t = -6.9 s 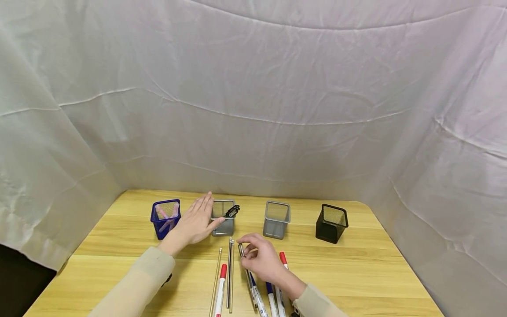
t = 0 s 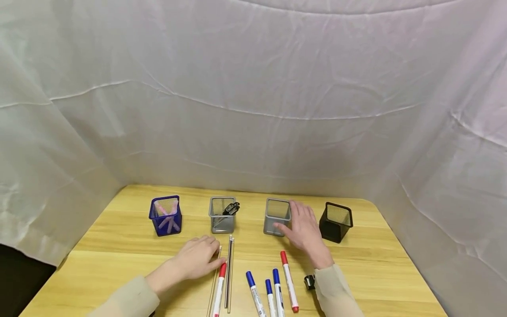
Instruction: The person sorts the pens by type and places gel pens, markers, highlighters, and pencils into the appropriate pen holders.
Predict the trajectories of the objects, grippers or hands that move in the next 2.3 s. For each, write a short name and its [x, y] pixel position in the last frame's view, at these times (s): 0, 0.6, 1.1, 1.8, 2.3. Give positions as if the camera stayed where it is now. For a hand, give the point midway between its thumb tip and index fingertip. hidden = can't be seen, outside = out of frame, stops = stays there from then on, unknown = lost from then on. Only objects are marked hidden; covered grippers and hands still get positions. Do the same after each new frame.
natural wood pencil: [215, 282] [214, 283] [218, 254] [199, 266] hidden

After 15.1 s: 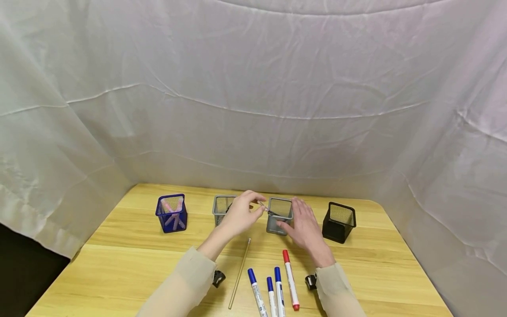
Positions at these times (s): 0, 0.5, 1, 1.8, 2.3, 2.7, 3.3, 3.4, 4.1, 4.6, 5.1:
natural wood pencil: [240, 274] [240, 274] [240, 274] [240, 274] [240, 273] [244, 274] [236, 272] [234, 271] [231, 263] [229, 260] [232, 253]
left hand: [267, 203] [257, 199] [249, 212] [250, 247] [248, 256] [250, 260] [247, 264] [246, 263] [244, 256] [243, 250] [248, 244]

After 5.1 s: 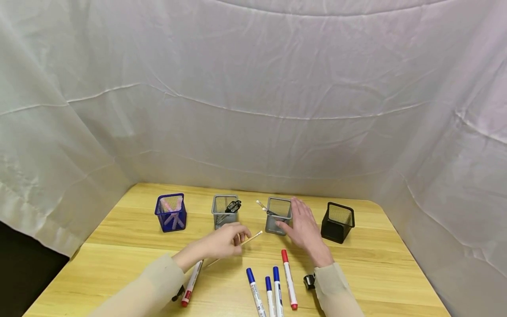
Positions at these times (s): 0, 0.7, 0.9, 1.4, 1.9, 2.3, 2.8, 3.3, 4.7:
natural wood pencil: [231, 253] [245, 238] [249, 233] [260, 217] [267, 199] [269, 197] [270, 203] [272, 210] [270, 211]
left hand: [247, 244] [257, 228] [259, 222] [263, 205] [264, 191] [264, 190] [268, 198] [271, 202] unknown

